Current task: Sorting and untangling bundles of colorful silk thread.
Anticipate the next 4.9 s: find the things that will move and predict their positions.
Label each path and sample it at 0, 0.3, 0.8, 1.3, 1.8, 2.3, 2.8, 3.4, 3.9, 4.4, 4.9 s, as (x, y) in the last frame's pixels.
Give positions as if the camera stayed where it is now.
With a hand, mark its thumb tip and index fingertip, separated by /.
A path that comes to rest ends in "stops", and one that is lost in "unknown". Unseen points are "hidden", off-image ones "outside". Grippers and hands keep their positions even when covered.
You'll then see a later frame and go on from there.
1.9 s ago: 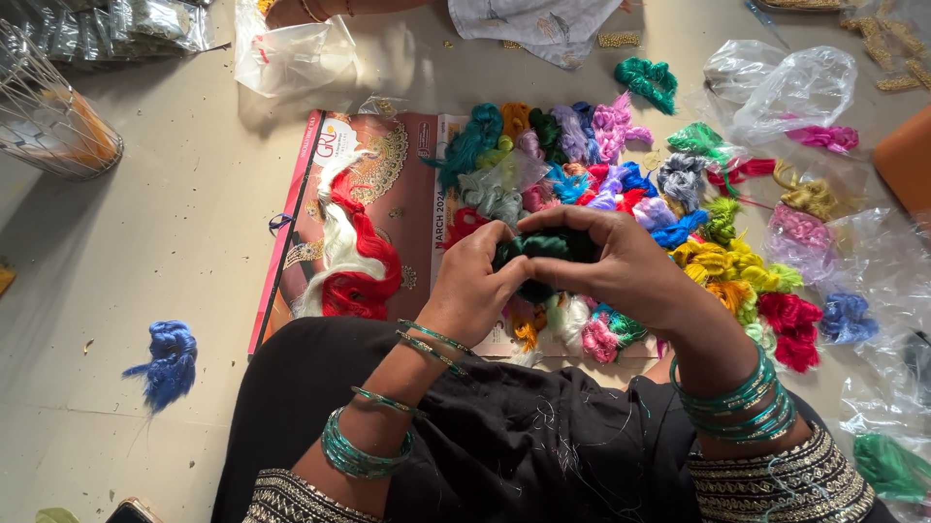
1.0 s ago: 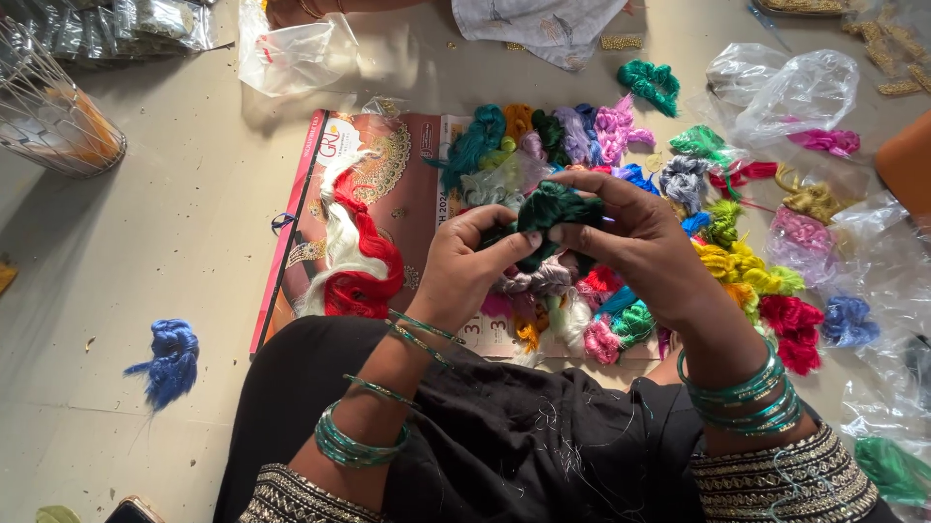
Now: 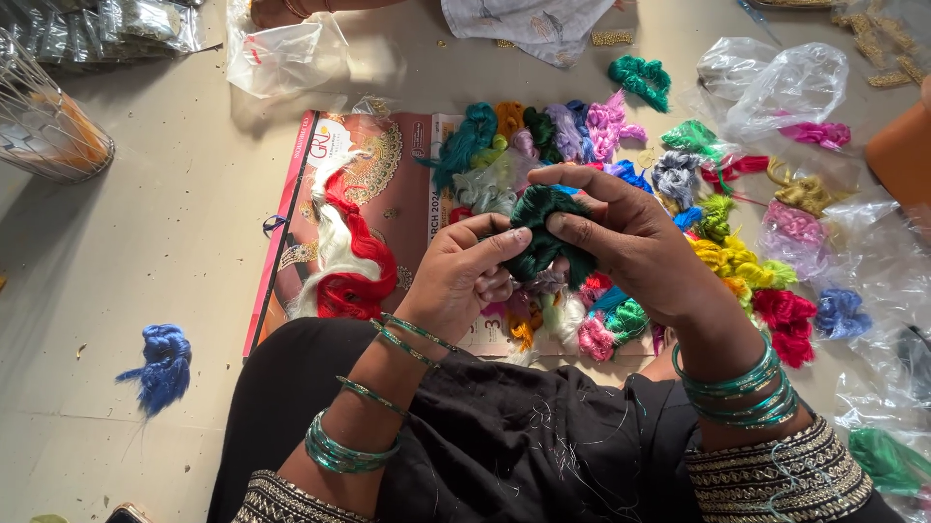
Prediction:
dark green silk thread bundle: (541, 230) (533, 224) (546, 218) (545, 223) (536, 223) (531, 221) (528, 222) (527, 233) (525, 241) (531, 247) (533, 254)
right hand: (560, 222)/(537, 176) (551, 225)/(533, 182) (553, 248)/(548, 189) (566, 237)/(556, 182) (571, 220)/(548, 181) (565, 211)/(549, 195) (556, 213)/(545, 185) (553, 224)/(550, 211) (550, 232)/(535, 216) (550, 225)/(538, 222) (552, 229)/(541, 222)

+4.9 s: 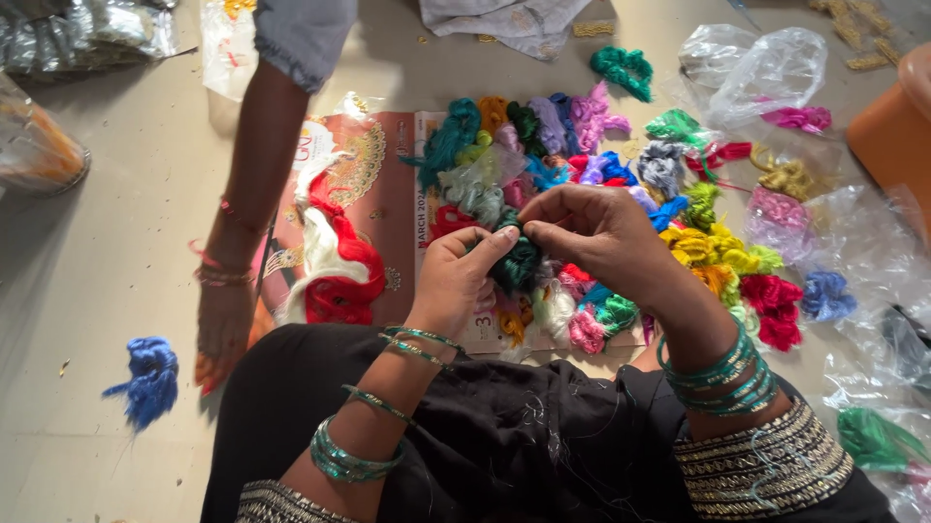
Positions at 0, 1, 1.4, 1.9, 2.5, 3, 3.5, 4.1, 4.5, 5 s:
dark green silk thread bundle: (516, 254) (513, 236) (510, 233) (509, 242) (506, 226) (516, 234) (544, 227) (615, 235) (658, 219) (718, 197)
long red silk thread skein: (355, 259) (355, 259) (355, 259) (355, 259) (355, 259) (355, 259) (355, 259) (355, 259) (355, 259) (339, 228)
left hand: (506, 230)/(497, 253) (493, 232)/(494, 241) (487, 231)/(488, 233) (499, 258)/(509, 245) (500, 251)/(491, 236) (482, 238)/(491, 232) (501, 241)/(498, 228) (482, 280)/(482, 274) (498, 302)/(499, 296) (436, 230)/(418, 212)
right hand: (534, 229)/(523, 222) (528, 248)/(521, 222) (520, 247)/(513, 214) (539, 235)/(527, 220) (546, 216)/(535, 204) (569, 198)/(556, 217) (624, 168)/(609, 199) (642, 188)/(628, 209) (693, 203)/(692, 203) (625, 214)/(614, 212)

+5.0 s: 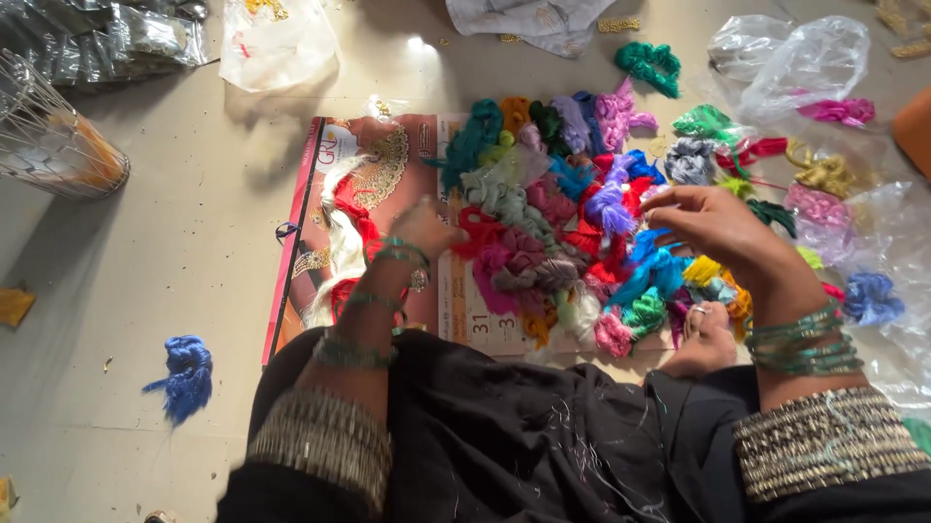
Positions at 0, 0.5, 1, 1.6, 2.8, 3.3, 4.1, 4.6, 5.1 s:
long red silk thread skein: (364, 232) (411, 173) (444, 200) (431, 198) (651, 149) (747, 111) (692, 150) (773, 117) (794, 117)
left hand: (459, 233)/(441, 215) (444, 221)/(414, 184) (444, 230)/(442, 225) (442, 220)/(430, 217) (577, 203)/(582, 179) (527, 268)/(529, 261) (609, 205)/(625, 160) (544, 276)/(538, 276) (549, 291)/(554, 229)
right hand: (656, 215)/(643, 213) (641, 217)/(626, 214) (625, 225)/(609, 215) (613, 231)/(598, 219) (610, 162)/(602, 164) (771, 93)/(781, 86) (621, 176)/(632, 169) (750, 105)/(766, 82) (680, 160)/(687, 135)

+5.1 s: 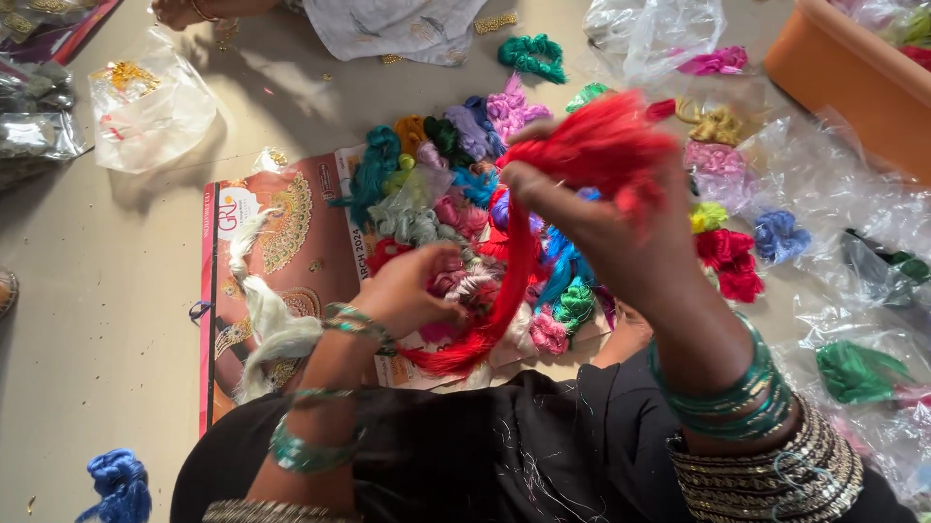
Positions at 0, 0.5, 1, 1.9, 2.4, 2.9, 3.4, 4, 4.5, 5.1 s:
long red silk thread skein: (560, 157) (499, 217) (502, 218) (525, 173) (505, 203) (476, 229) (489, 238) (482, 234) (476, 237) (474, 235)
left hand: (466, 322)/(460, 255) (510, 278)/(500, 165) (481, 267)/(488, 186) (474, 337)/(479, 325) (515, 282)/(493, 180) (489, 245)/(505, 239) (492, 257)/(508, 255) (476, 256)/(487, 253) stops
right hand: (515, 191)/(514, 165) (470, 242)/(466, 216) (467, 246)/(461, 222) (482, 183)/(486, 163) (471, 220)/(469, 204) (473, 196)/(459, 202) (489, 176)/(471, 198) (464, 252)/(446, 231) (461, 246)/(448, 230) (459, 246)/(445, 231)

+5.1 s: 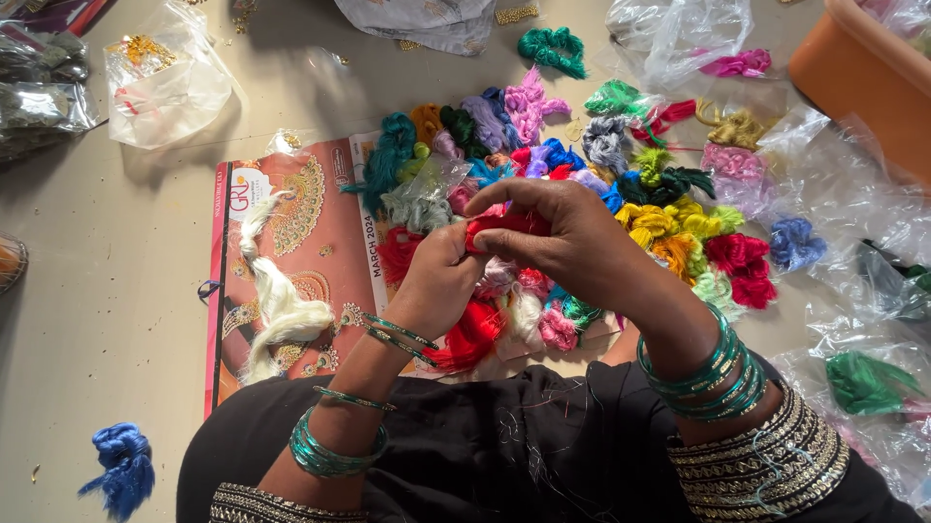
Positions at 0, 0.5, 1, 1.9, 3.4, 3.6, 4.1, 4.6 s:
long red silk thread skein: (496, 227) (485, 239) (469, 241) (526, 164) (475, 221) (475, 218) (475, 221) (483, 229)
left hand: (492, 247)/(500, 245) (482, 260)/(494, 246) (474, 256)/(478, 239) (424, 232)/(437, 257) (470, 255)/(494, 241) (471, 257)/(491, 238) (476, 250)/(498, 242) (483, 240)/(476, 210)
right hand: (482, 236)/(468, 221) (479, 249)/(466, 241) (483, 239)/(484, 253) (562, 147)/(542, 159) (501, 189)/(476, 202) (503, 187)/(477, 198) (497, 192)/(476, 203) (496, 191)/(479, 196)

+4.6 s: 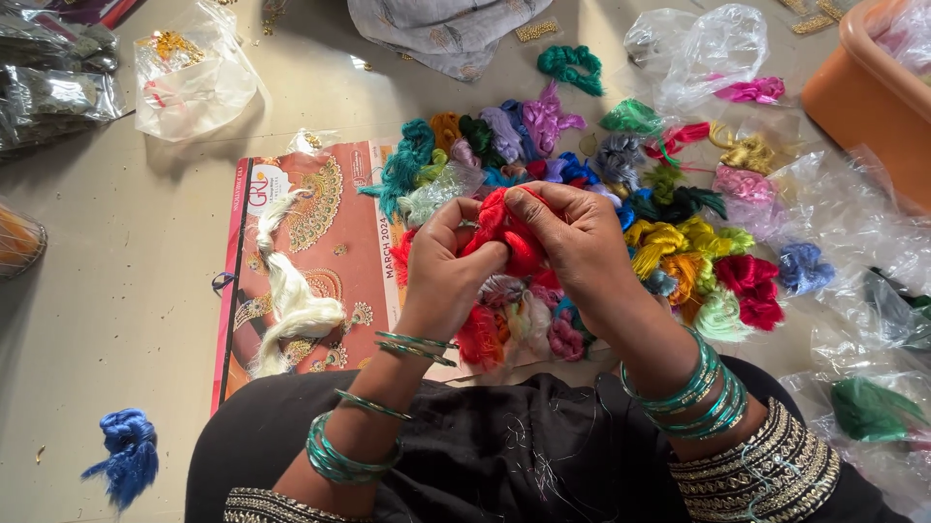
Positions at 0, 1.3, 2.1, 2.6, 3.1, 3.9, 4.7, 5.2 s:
left hand: (502, 244)/(497, 213) (478, 237)/(488, 195) (479, 234)/(492, 200) (483, 232)/(491, 197) (487, 229)/(489, 195) (487, 235)/(486, 200) (486, 235)/(486, 203) (482, 230)/(491, 208)
right hand: (519, 196)/(501, 201) (491, 224)/(485, 195) (490, 257)/(484, 194) (494, 250)/(491, 195) (494, 245)/(491, 195) (499, 249)/(484, 194) (494, 250)/(480, 198) (490, 252)/(476, 197)

